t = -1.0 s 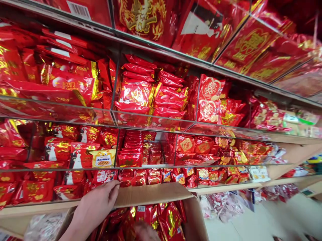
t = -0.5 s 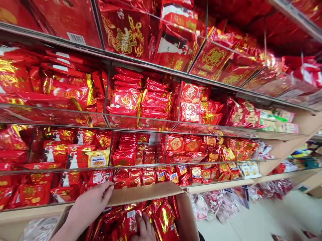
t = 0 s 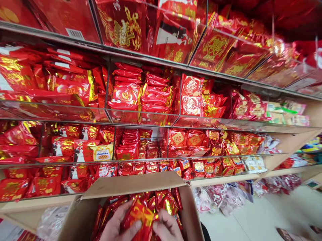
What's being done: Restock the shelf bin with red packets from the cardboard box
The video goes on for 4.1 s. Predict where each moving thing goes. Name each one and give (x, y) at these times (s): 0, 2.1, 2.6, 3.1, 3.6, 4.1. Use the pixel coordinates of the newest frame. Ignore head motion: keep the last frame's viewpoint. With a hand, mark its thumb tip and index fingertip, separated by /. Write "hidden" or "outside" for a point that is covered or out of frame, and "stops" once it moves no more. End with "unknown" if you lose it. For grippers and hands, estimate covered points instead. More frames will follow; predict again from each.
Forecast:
red and gold snack packet: (140, 218) (145, 136) (143, 135) hidden hidden hidden
red and gold snack packet: hidden hidden hidden (135, 232) (152, 202) (148, 205)
right hand: (154, 215)/(155, 222) (146, 132)/(149, 131) (145, 132)/(147, 130) (143, 213)/(144, 224) (162, 191)/(158, 200) (155, 210)/(152, 203)

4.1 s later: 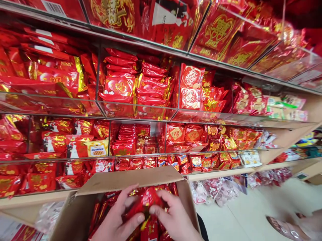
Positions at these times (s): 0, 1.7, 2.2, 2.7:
red and gold snack packet: (145, 203) (144, 131) (144, 131) hidden
right hand: (152, 208)/(149, 201) (145, 130)/(148, 129) (146, 131)/(150, 129) (139, 186)/(138, 184)

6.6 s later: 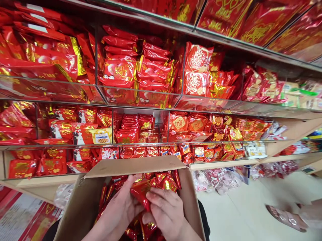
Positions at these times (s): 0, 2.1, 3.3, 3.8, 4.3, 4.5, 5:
red and gold snack packet: (142, 194) (146, 124) (146, 123) (146, 122) hidden hidden hidden
red and gold snack packet: hidden hidden hidden hidden (131, 189) (143, 182) (145, 184)
right hand: (150, 209)/(146, 208) (150, 125)/(152, 124) (146, 124)/(150, 123) (147, 125)/(151, 123) (131, 164)/(134, 157) (150, 164)/(149, 172) (161, 173)/(155, 181)

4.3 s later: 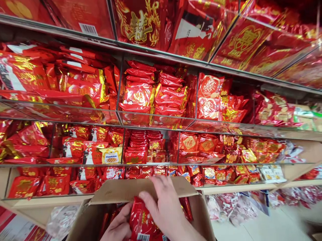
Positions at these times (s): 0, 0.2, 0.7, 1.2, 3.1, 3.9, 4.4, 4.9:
red and gold snack packet: (142, 220) (156, 211) (159, 214) (158, 214) (154, 137) hidden hidden hidden
left hand: (134, 226)/(140, 201) (148, 203)/(148, 194) (146, 198)/(146, 201) (152, 209)/(146, 188) unknown
right hand: (144, 188)/(146, 179) (163, 189)/(162, 197) (176, 201)/(169, 210) (174, 229)/(174, 200) (153, 142)/(155, 140) unknown

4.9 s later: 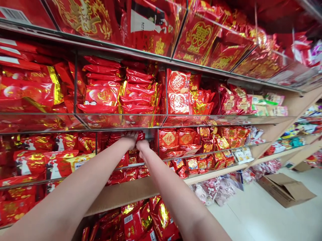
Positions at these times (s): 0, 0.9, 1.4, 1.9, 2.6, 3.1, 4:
red and gold snack packet: hidden hidden hidden hidden (162, 208) (167, 210) (164, 230)
left hand: (138, 146)/(138, 138) (138, 145)/(140, 135) (139, 145)/(139, 137) (142, 146)/(141, 135) (143, 151)/(141, 131) (144, 150)/(141, 131) (146, 150)/(145, 134)

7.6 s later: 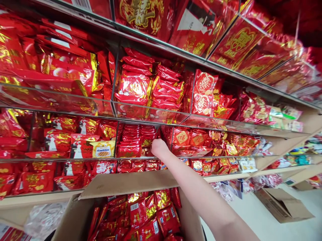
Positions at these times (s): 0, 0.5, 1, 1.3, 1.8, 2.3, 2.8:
red snack packet with barcode: (138, 214) (138, 214) (136, 214) (139, 214) (148, 217) (147, 210) (144, 207)
right hand: (150, 148)/(153, 145) (151, 157)/(151, 158) (149, 221)/(142, 204) (144, 222)/(147, 200) (163, 201)/(159, 201) (161, 235)/(159, 224) (155, 221)/(156, 203)

